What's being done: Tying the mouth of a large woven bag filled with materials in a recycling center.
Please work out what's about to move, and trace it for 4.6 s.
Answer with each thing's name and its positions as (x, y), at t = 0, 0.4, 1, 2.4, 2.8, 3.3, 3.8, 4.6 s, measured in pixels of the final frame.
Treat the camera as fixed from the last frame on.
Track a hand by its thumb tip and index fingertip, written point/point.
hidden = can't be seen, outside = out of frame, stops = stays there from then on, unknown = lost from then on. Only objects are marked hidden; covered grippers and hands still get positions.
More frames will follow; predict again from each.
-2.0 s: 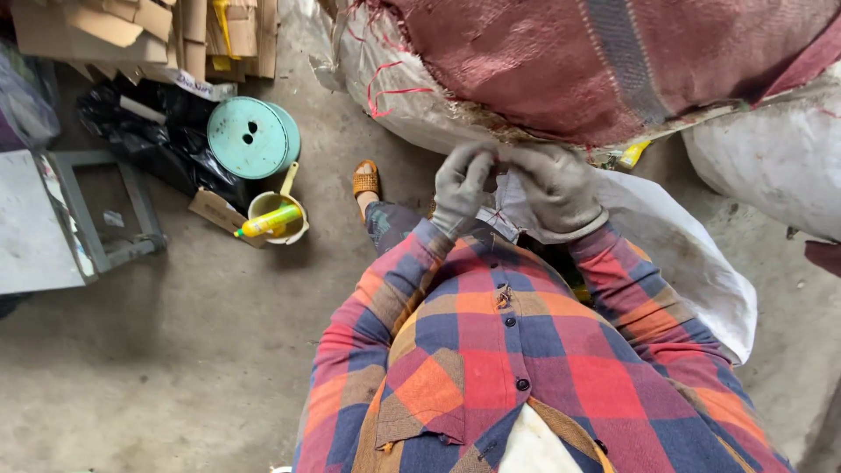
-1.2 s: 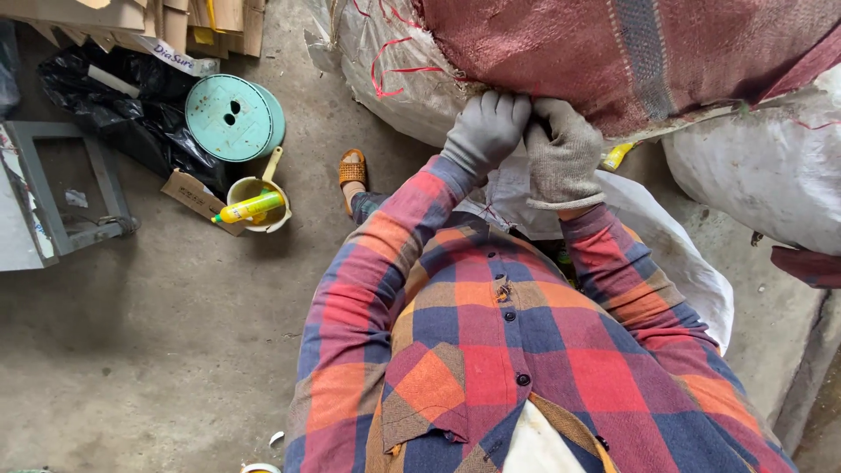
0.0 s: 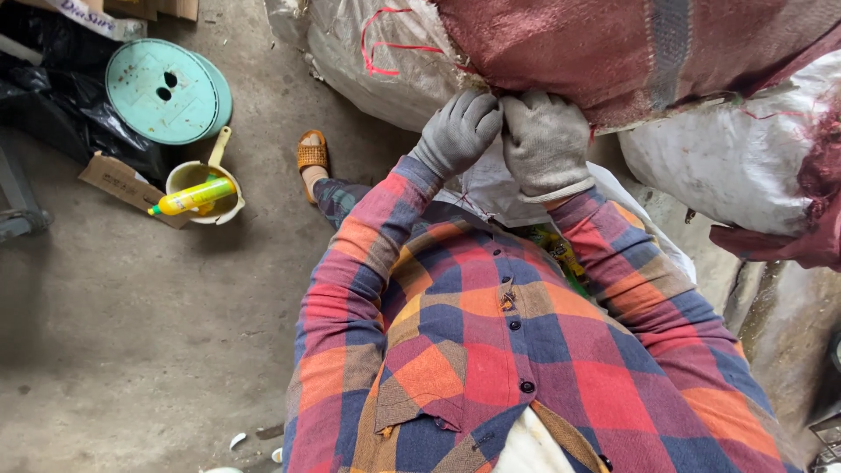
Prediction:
red plastic twine: (499, 100) (484, 124) (493, 126) (515, 122) (500, 121) (498, 112) (491, 112) (488, 130)
left hand: (491, 127)/(496, 111) (473, 145)/(462, 125) (469, 130)/(474, 119) (489, 114)/(484, 101) (489, 114)/(477, 108) (487, 122)/(479, 109) (491, 125)/(480, 112) (495, 141)/(480, 124)
right hand: (504, 119)/(505, 104) (499, 136)/(493, 129) (503, 157)/(493, 146) (514, 151)/(514, 138) (508, 160)/(511, 151) (502, 137)/(506, 125) (502, 127)/(500, 116) (503, 137)/(497, 128)

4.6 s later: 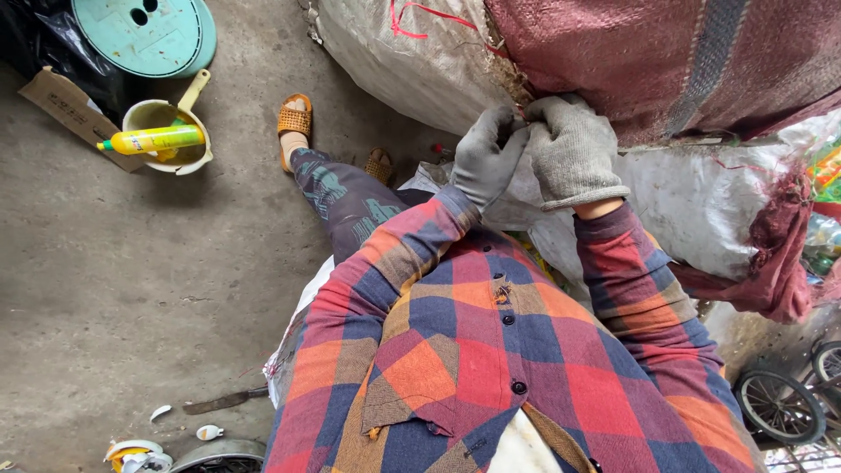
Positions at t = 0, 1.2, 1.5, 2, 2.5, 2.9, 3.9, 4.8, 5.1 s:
red plastic twine: (519, 116) (531, 111) (527, 94) (537, 79) hidden hidden hidden hidden hidden
left hand: (523, 129)/(510, 108) (514, 99)/(507, 93) (523, 104)/(513, 89) (524, 74)/(513, 64) (529, 62)/(510, 36) (535, 51)/(518, 41) (540, 41)/(521, 26) (538, 73)/(525, 38) (540, 83)/(534, 57)
right hand: (535, 126)/(530, 115) (530, 139)/(527, 134) (522, 139)/(517, 128) (543, 92)/(551, 79) (532, 92)/(541, 75) (557, 73)/(563, 63) (532, 88)/(532, 75) (521, 108)/(524, 95) (529, 128)/(540, 113)

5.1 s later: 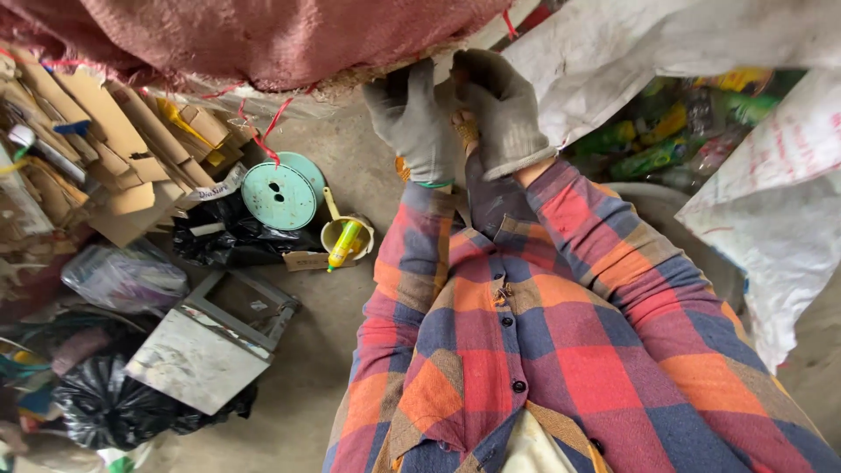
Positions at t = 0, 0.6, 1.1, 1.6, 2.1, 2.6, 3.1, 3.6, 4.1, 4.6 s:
red plastic twine: hidden hidden (461, 64) (463, 60) (461, 66) (458, 72) (451, 74) (446, 85) (422, 79) (369, 100)
left hand: (418, 67)/(394, 56) (442, 67)/(425, 54) (439, 78)/(427, 65) (451, 78)/(441, 62) (443, 81)/(428, 58) (448, 89)/(431, 67) (442, 88)/(425, 74) (437, 91)/(420, 77) (419, 93)/(408, 80) (377, 107)/(357, 107)
right hand: (463, 90)/(459, 66) (457, 102)/(468, 83) (483, 68)/(487, 60) (480, 64)/(491, 56) (469, 83)/(492, 46) (472, 87)/(471, 71) (465, 85)/(460, 74) (477, 102)/(460, 90) (436, 103)/(426, 102) (393, 112)/(387, 112)

